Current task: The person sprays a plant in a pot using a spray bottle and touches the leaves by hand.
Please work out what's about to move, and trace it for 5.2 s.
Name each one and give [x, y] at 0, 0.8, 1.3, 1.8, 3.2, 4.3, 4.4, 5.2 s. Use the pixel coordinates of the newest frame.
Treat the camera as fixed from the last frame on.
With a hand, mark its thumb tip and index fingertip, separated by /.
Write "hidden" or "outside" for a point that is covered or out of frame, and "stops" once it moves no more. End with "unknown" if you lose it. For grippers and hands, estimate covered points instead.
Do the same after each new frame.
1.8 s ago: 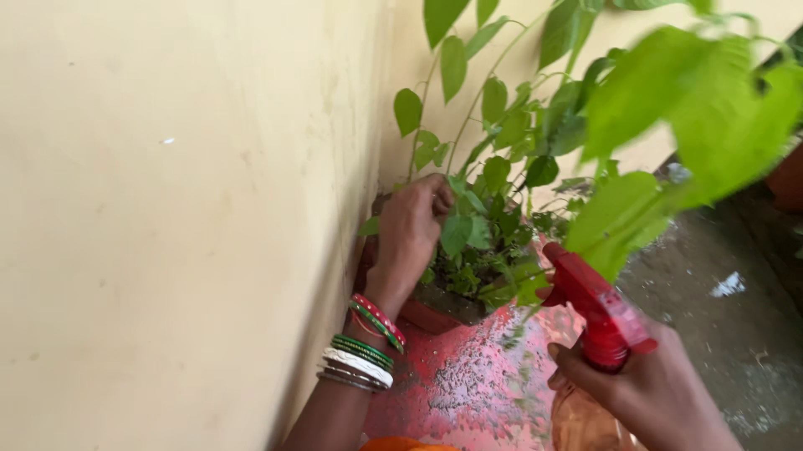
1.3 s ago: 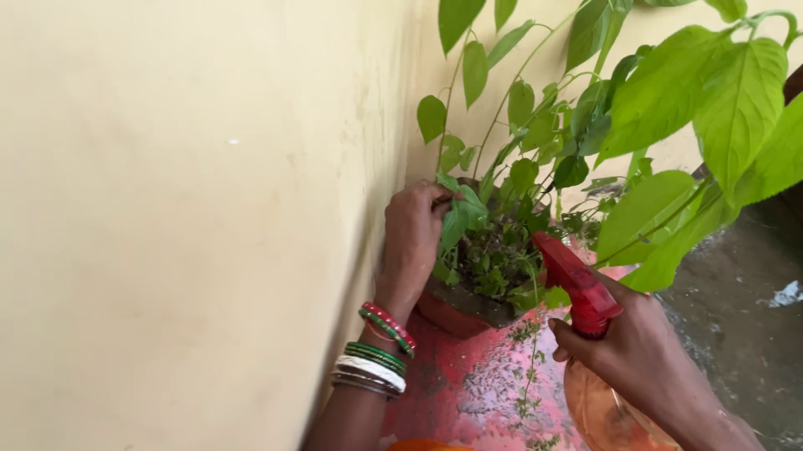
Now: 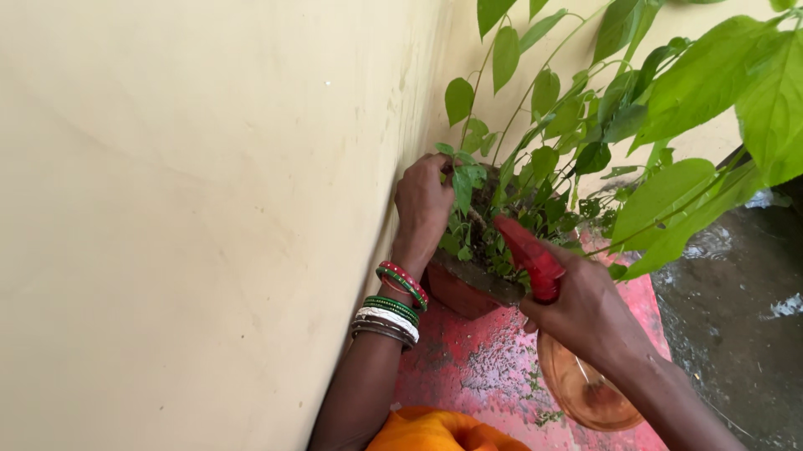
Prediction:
amber spray bottle with red trigger head: [572, 341] [579, 333] [576, 330] [566, 325] [556, 318] [558, 327] stops
left hand: [450, 178]/[455, 167] [444, 180]/[457, 165] [444, 182]/[454, 168] [435, 187]/[449, 168] [438, 185]/[445, 154] [438, 197]/[447, 184] [444, 194]/[446, 188] [433, 194]/[440, 189]
right hand: [521, 301]/[526, 235] [536, 292]/[548, 229] [532, 290]/[546, 237] [522, 286]/[542, 234] [516, 284]/[535, 229] [507, 290]/[523, 236] [504, 288]/[519, 245] [509, 295]/[518, 260]

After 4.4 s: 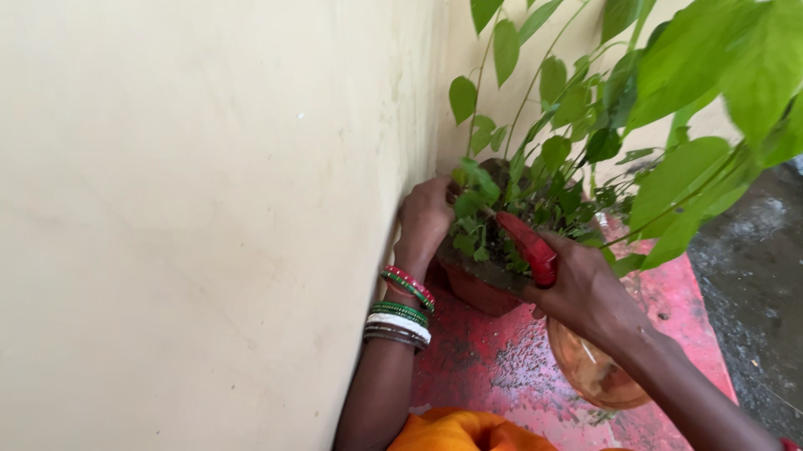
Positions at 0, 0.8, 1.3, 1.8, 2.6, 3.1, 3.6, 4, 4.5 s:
amber spray bottle with red trigger head: [575, 322] [572, 321] [572, 317] [580, 315] [558, 314] [551, 310] [554, 308] stops
left hand: [451, 196]/[454, 189] [441, 197]/[448, 190] [458, 210]/[472, 192] [468, 189]/[467, 197] [446, 183]/[460, 193] [453, 179]/[465, 181] stops
right hand: [514, 286]/[528, 241] [522, 293]/[530, 256] [518, 290]/[522, 241] [531, 284]/[536, 245] [507, 288]/[511, 245] [501, 285]/[508, 251] [508, 284]/[513, 245] [514, 282]/[522, 250] [513, 281]/[518, 242]

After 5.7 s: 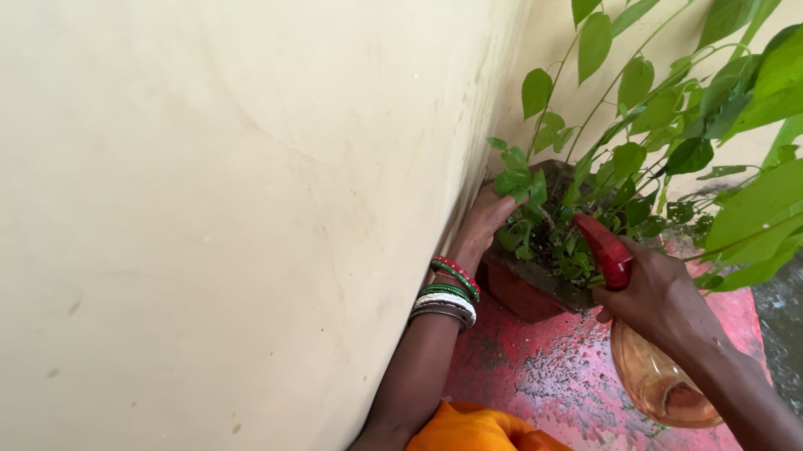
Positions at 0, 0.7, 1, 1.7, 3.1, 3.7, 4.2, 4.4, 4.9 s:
left hand: [530, 188]/[530, 183] [524, 172]/[534, 167] [522, 173]/[529, 167] [511, 167]/[520, 160] [517, 168]/[531, 162] [510, 168]/[519, 163] [529, 202]/[519, 196] [525, 204]/[512, 201] [514, 229]/[506, 234]
right hand: [595, 289]/[610, 251] [591, 293]/[604, 238] [595, 289]/[603, 242] [593, 288]/[601, 246] [592, 283]/[608, 243] [589, 298]/[598, 246] [584, 299]/[597, 270] [579, 299]/[592, 260] [584, 302]/[596, 279]

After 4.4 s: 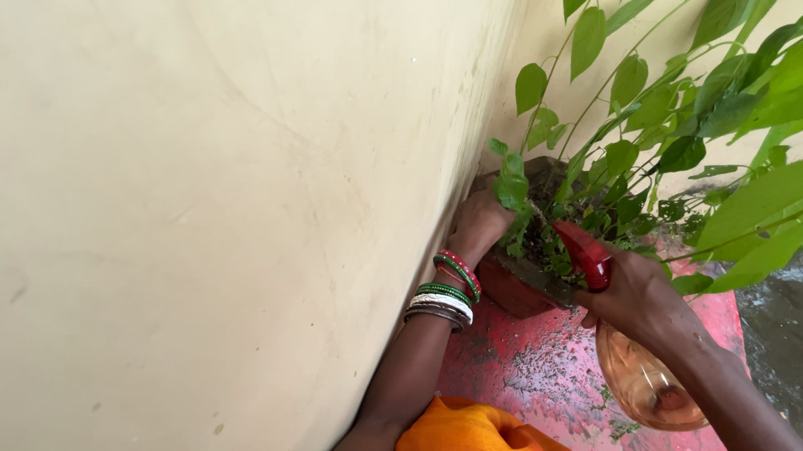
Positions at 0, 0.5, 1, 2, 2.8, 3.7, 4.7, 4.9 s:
amber spray bottle with red trigger head: [625, 331] [624, 334] [623, 341] [616, 346] [624, 347] stops
left hand: [515, 201]/[503, 198] [505, 225]/[497, 230] [499, 224]/[495, 227] [500, 221]/[493, 220] stops
right hand: [568, 295]/[581, 256] [573, 298]/[585, 275] [571, 308]/[573, 273] [565, 314]/[537, 249] [573, 317]/[555, 277] [586, 311]/[570, 269] [577, 313]/[555, 249] [575, 312]/[551, 245]

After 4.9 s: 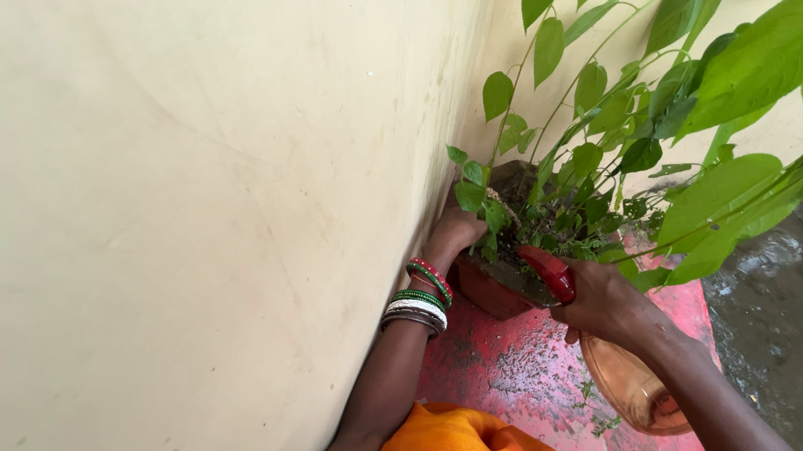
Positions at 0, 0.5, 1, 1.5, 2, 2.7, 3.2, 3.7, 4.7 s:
amber spray bottle with red trigger head: [604, 340] [604, 341] [599, 342] [604, 341] [605, 341] [604, 327] outside outside outside
left hand: [481, 225]/[475, 222] [478, 226]/[473, 221] [478, 226]/[471, 221] [477, 229]/[471, 224] [478, 230]/[471, 218] [471, 224]/[472, 223] [494, 209]/[495, 217] outside/[759, 283] [792, 365]/[779, 347]
right hand: [551, 310]/[526, 246] [553, 313]/[533, 253] [549, 314]/[554, 295] [556, 313]/[538, 261] [559, 312]/[561, 293] [553, 297]/[560, 249] [719, 350]/[716, 265] outside outside

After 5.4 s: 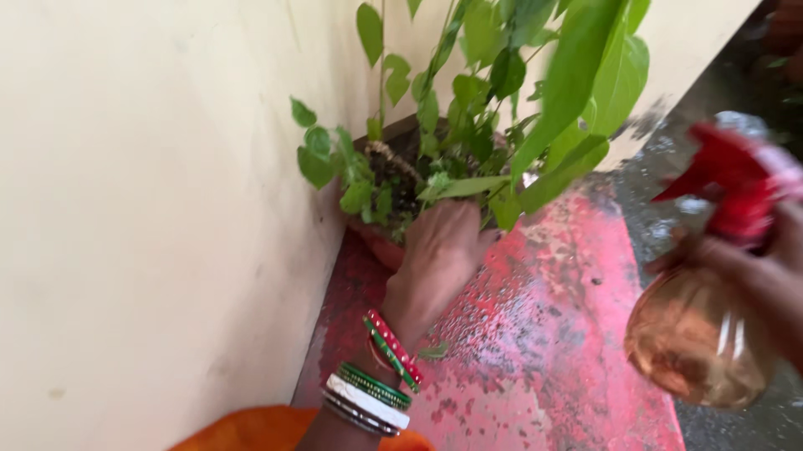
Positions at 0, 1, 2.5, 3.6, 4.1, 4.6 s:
amber spray bottle with red trigger head: [719, 282] [660, 374] [633, 376] [650, 371] stops
left hand: [496, 231]/[474, 219] [498, 246]/[485, 233] [499, 255]/[513, 259] [504, 241]/[502, 246] [484, 227]/[485, 210] [480, 230]/[480, 214]
right hand: [691, 249]/[690, 241] [599, 334]/[612, 317] [573, 345]/[568, 275] [574, 326]/[570, 261] [571, 331]/[572, 272] [583, 331]/[585, 274]

